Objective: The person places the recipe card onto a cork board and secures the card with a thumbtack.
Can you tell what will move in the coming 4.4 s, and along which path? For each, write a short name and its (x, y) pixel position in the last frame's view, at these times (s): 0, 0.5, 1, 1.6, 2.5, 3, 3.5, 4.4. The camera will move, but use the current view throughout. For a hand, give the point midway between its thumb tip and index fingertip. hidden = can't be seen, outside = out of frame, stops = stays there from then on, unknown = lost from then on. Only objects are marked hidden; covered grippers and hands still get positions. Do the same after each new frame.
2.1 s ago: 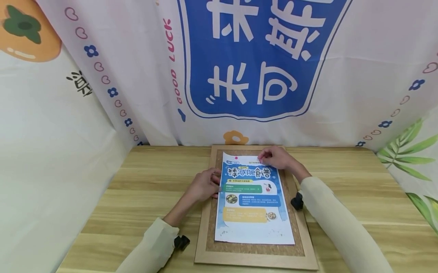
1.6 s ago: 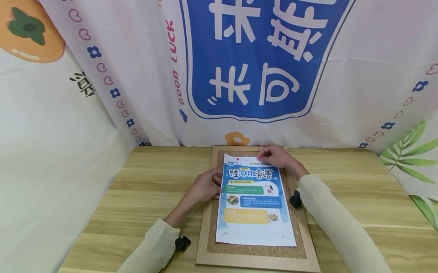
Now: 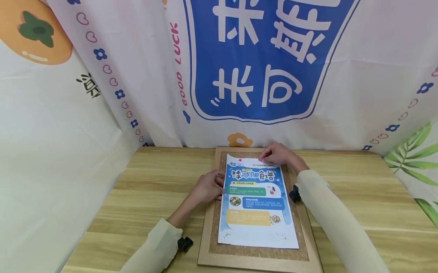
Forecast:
right hand: (255, 160) (254, 158) (255, 158) (255, 157) (255, 157) (255, 156) (259, 159) (275, 168)

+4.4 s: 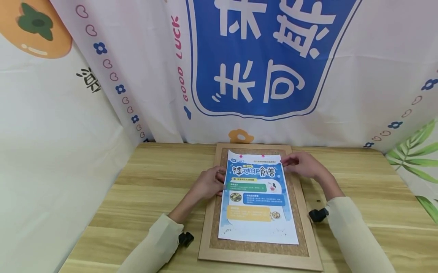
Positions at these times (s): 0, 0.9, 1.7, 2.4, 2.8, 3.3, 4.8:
black thumbtack: hidden (318, 200) (318, 200) (318, 200) (318, 200) (318, 198) (307, 200)
right hand: (276, 165) (288, 176) (306, 190) (311, 197) (308, 198) (308, 197) (299, 199)

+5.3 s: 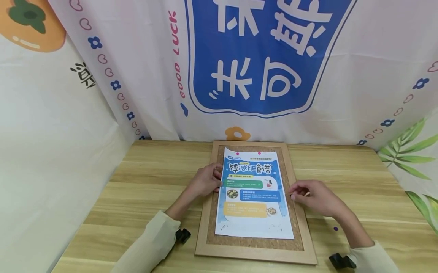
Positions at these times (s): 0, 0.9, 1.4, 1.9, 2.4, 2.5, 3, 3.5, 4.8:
black thumbtack: (290, 196) (272, 194) (259, 197) (245, 202) (233, 212) (232, 214) (229, 224) stops
right hand: (283, 195) (265, 193) (253, 196) (239, 202) (227, 211) (226, 213) (223, 222) (223, 225) (224, 227)

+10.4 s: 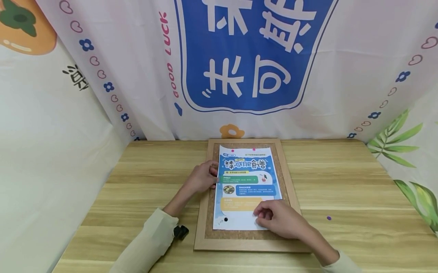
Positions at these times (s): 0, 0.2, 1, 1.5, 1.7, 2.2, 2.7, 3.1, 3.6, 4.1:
purple thumbtack: (329, 218) (329, 218) (329, 218) (329, 218) (329, 218) (329, 218) (328, 218) (328, 218) (317, 215) (301, 212)
right hand: (249, 219) (256, 218) (285, 211) (303, 213) (307, 213) (318, 213) (320, 218) (319, 219) (309, 216) (293, 210)

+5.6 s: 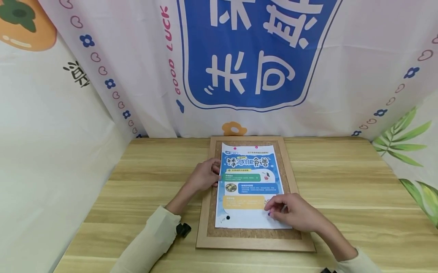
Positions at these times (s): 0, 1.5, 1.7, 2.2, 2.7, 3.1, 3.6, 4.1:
purple thumbtack: (269, 213) (283, 223) stops
right hand: (261, 213) (276, 223) stops

